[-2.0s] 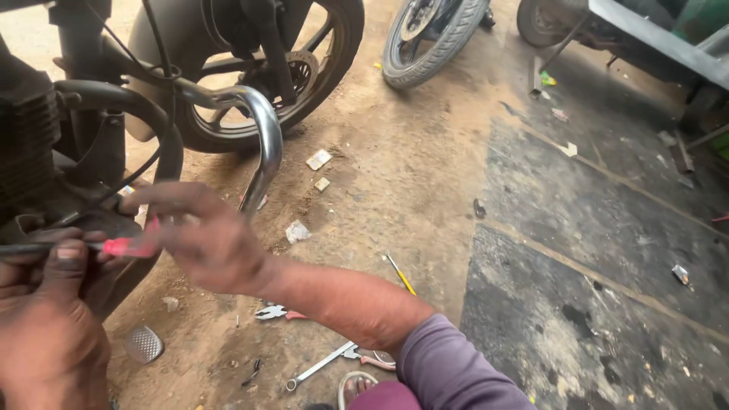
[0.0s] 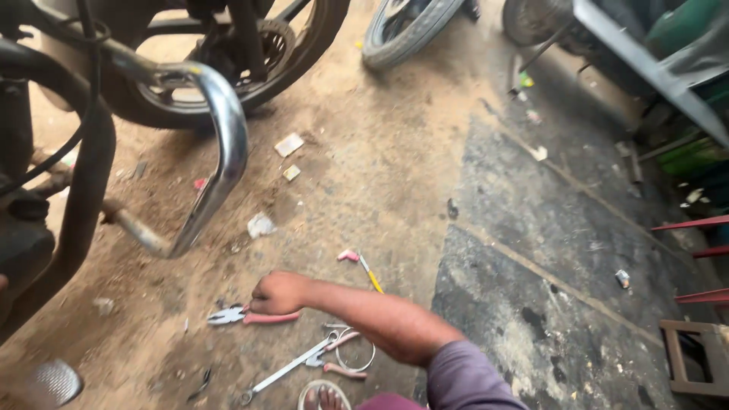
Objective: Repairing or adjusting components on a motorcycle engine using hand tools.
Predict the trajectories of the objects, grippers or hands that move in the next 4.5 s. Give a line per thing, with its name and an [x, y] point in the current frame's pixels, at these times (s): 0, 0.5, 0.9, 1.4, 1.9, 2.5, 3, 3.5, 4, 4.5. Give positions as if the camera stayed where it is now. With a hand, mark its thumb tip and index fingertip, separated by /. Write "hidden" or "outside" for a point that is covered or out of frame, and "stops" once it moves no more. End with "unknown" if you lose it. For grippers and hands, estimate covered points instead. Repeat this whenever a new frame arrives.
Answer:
red-handled combination pliers: [241, 315] [241, 315] [240, 315] [235, 307] [309, 261] [293, 275] [206, 297] [49, 310] [217, 304] [198, 339]
right hand: [253, 307]/[262, 304] [423, 223]/[442, 215] [251, 330]/[255, 312] [252, 324]/[260, 318] [308, 290]/[288, 266] [299, 288]/[295, 282] [225, 326]/[214, 317] [169, 350]/[76, 289] [235, 325]/[241, 298] [238, 383]/[208, 354]

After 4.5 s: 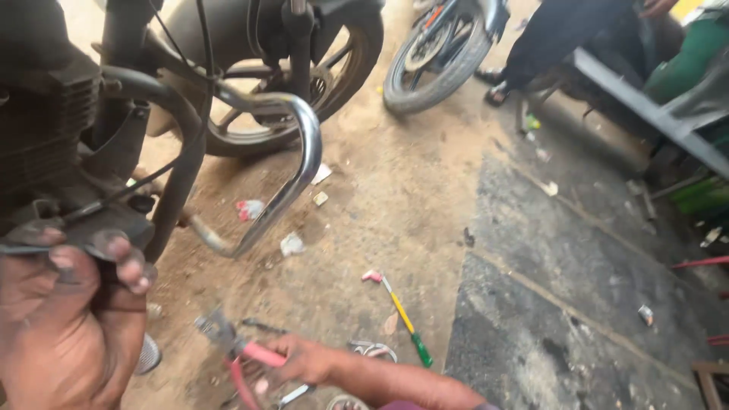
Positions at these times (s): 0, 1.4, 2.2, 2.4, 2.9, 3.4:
red-handled combination pliers: [233, 345] [162, 267] [159, 269] [158, 267] [156, 261] [144, 266]
black spark plug cable: [23, 249] outside outside outside outside outside
left hand: [66, 263]/[63, 260] [86, 257]/[116, 246] [93, 259]/[109, 251] [95, 260]/[104, 251] [84, 259]/[97, 251] [78, 253]/[98, 253]
right hand: [266, 393]/[237, 365] [196, 267]/[191, 229] [185, 262]/[187, 237] [198, 251]/[208, 242] [192, 238]/[212, 235] [199, 215]/[170, 185]

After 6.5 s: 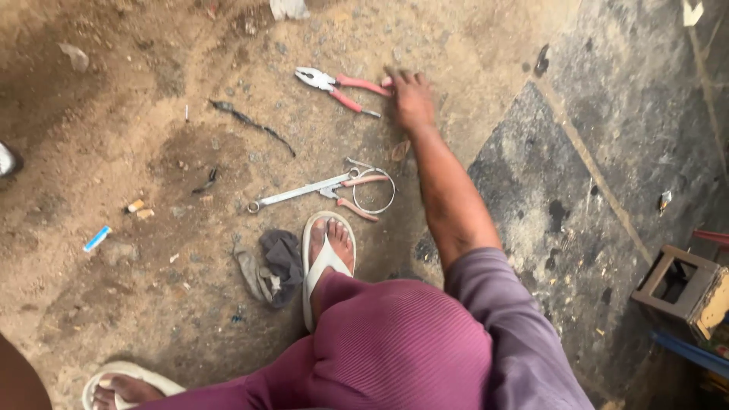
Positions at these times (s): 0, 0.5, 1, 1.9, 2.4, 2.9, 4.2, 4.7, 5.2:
pink spark plug cap: hidden [386, 54] outside hidden hidden hidden hidden outside outside
right hand: [397, 95]/[390, 68] [394, 67]/[402, 28] outside unknown

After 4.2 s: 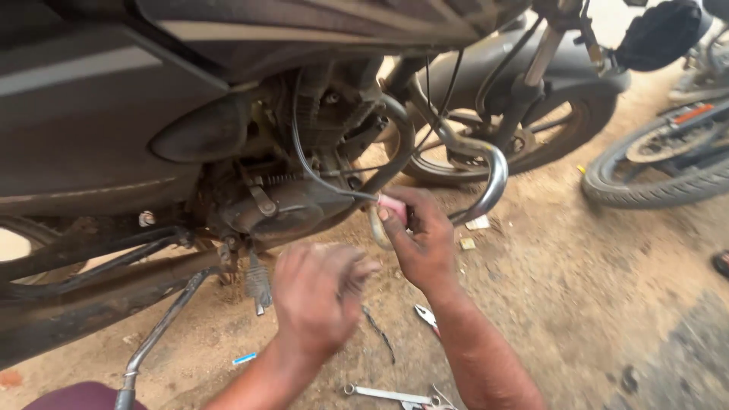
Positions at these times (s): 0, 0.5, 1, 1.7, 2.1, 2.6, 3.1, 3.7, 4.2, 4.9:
pink spark plug cap: [393, 206] [393, 211] [387, 202] [373, 196] [378, 203] [376, 198] [376, 198] [373, 208] [376, 196] [377, 203]
black spark plug cable: [308, 169] [302, 140] [292, 140] [290, 138] [288, 139] [281, 131] [285, 131] [284, 134] [282, 132] [285, 127]
left hand: [362, 247]/[354, 238] [338, 206]/[346, 208] [337, 192]/[354, 180] [338, 191]/[351, 182] [337, 192]/[345, 191] [332, 194]/[347, 174] [328, 183]/[345, 180] [334, 196]/[347, 180] [337, 186]/[345, 177] [336, 190]/[348, 175]
right hand: [383, 212]/[388, 192] [384, 215]/[395, 200] [380, 207]/[380, 194] [386, 206]/[376, 191] [382, 204]/[372, 193] [386, 192]/[381, 180] [399, 181]/[395, 171] [377, 193]/[373, 181] [378, 198]/[388, 179] [391, 202]/[386, 185]

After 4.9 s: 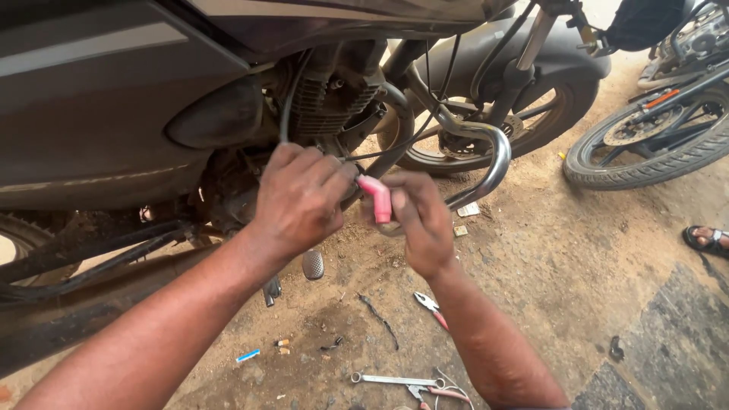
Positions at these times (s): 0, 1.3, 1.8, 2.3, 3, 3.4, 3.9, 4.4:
pink spark plug cap: [378, 196] [377, 200] [376, 201] [394, 192] [377, 202] [378, 197] [378, 197] [384, 211]
black spark plug cable: [285, 123] [291, 130] [302, 132] [303, 134] [291, 128] [299, 135] [293, 128] [302, 131]
left hand: [338, 185]/[350, 169] [343, 182]/[348, 181] [340, 202]/[347, 200] [341, 198]/[349, 194] [332, 192]/[345, 186] [340, 192]/[346, 191] [339, 184]/[350, 179] [344, 191]/[350, 193]
right hand: [393, 195]/[387, 178] [376, 205]/[372, 189] [382, 213]/[372, 202] [383, 189]/[397, 158] [387, 203]/[377, 183] [390, 182]/[399, 173] [386, 193]/[392, 171] [388, 209]/[393, 191]

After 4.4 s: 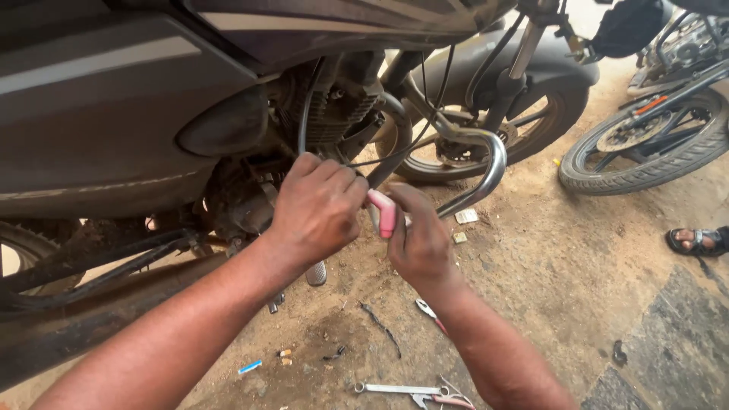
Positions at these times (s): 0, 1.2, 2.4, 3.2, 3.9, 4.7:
pink spark plug cap: [384, 210] [371, 197] [380, 201] [383, 192] [375, 195] [380, 182]
left hand: [344, 191]/[351, 193] [343, 189]/[342, 181] [344, 195]/[351, 193] [339, 190]/[342, 196] [341, 190]/[343, 193] [329, 187]/[344, 180]
right hand: [388, 208]/[392, 190] [386, 208]/[386, 188] [383, 208]/[380, 187] [381, 192]/[383, 208] [379, 203]/[383, 181] [391, 178]/[385, 192]

